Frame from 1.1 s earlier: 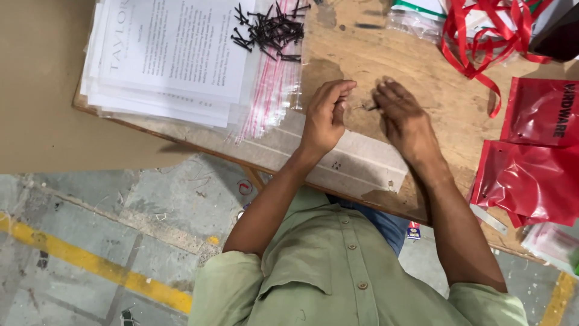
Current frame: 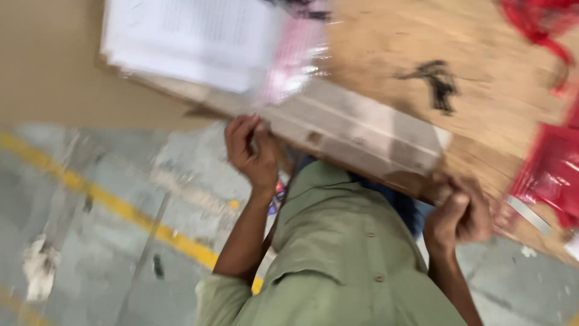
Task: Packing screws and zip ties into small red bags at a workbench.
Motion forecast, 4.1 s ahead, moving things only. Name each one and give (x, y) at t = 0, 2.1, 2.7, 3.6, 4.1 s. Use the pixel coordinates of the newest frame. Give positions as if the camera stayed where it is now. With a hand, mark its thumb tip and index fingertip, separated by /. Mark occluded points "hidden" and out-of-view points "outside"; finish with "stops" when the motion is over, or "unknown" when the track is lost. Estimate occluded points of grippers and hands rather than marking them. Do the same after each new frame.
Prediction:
red HARDWARE plastic bag: (552, 172) outside outside (443, 202) (442, 212)
left hand: (260, 125)/(260, 118) (280, 151)/(296, 137) (433, 216)/(414, 150) (439, 229)/(422, 153) (439, 235)/(438, 159)
right hand: (463, 197)/(459, 179) outside (570, 219)/outside (486, 242)/(445, 228) (467, 256)/(445, 238)

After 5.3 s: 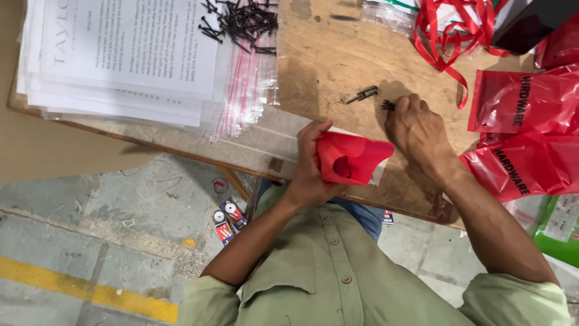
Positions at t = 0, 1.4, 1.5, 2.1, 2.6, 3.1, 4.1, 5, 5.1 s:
red HARDWARE plastic bag: (351, 158) (352, 151) (351, 151) (345, 147) (341, 147) (346, 146) (370, 171) (394, 145) (382, 137)
bunch of long dark screws: (364, 94) (364, 94) (364, 94) (362, 99) (367, 107) hidden hidden hidden hidden
left hand: (356, 179)/(326, 123) (361, 174)/(328, 118) (358, 172)/(327, 119) (356, 168)/(319, 118) (353, 164)/(316, 117) (355, 166)/(317, 117) (367, 194)/(344, 126) (382, 162)/(380, 107) (365, 143)/(365, 117)
right hand: (395, 113)/(404, 110) (392, 129)/(399, 124) (394, 115)/(402, 109) (369, 107)/(369, 93) (375, 113)/(380, 104) (384, 107)/(392, 100) (392, 176)/(377, 124) (394, 149)/(390, 130) (391, 140)/(389, 124)

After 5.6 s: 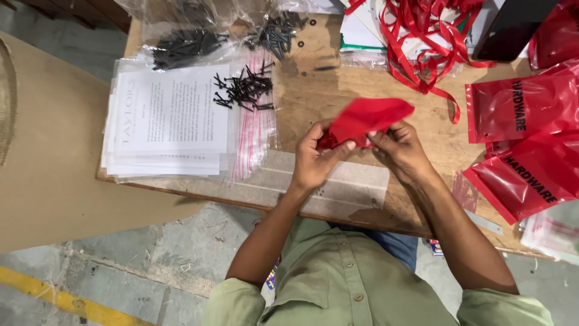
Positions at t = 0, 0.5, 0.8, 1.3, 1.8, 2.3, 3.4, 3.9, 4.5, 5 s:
red HARDWARE plastic bag: (364, 122) (375, 126) (395, 150) (404, 166) (408, 165) (404, 141) (366, 144) (355, 128) (356, 140) (356, 144)
left hand: (350, 145)/(345, 122) (356, 153)/(344, 124) (353, 159)/(344, 131) (351, 163)/(346, 144) (356, 163)/(350, 156) (343, 149)/(338, 139) (323, 150)/(320, 145) (341, 139)/(331, 142) (335, 135)/(338, 129) (346, 140)/(345, 131)
right hand: (372, 135)/(367, 123) (372, 145)/(372, 131) (387, 142)/(386, 136) (395, 147)/(388, 148) (393, 153)/(385, 148) (390, 138)/(387, 132) (367, 145)/(369, 134) (374, 138)/(371, 126) (393, 128)/(387, 126) (376, 136)/(373, 131)

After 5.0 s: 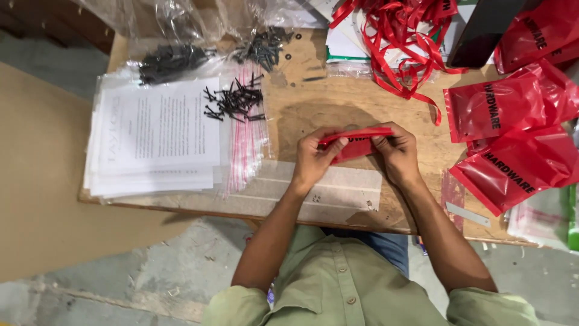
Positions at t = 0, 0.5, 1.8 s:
red HARDWARE plastic bag: (355, 143) (353, 125) (351, 126)
left hand: (345, 140)/(343, 132) (343, 124)/(337, 126) (321, 119)/(320, 109)
right hand: (373, 135)/(370, 131) (366, 122)/(363, 124) (380, 116)/(393, 101)

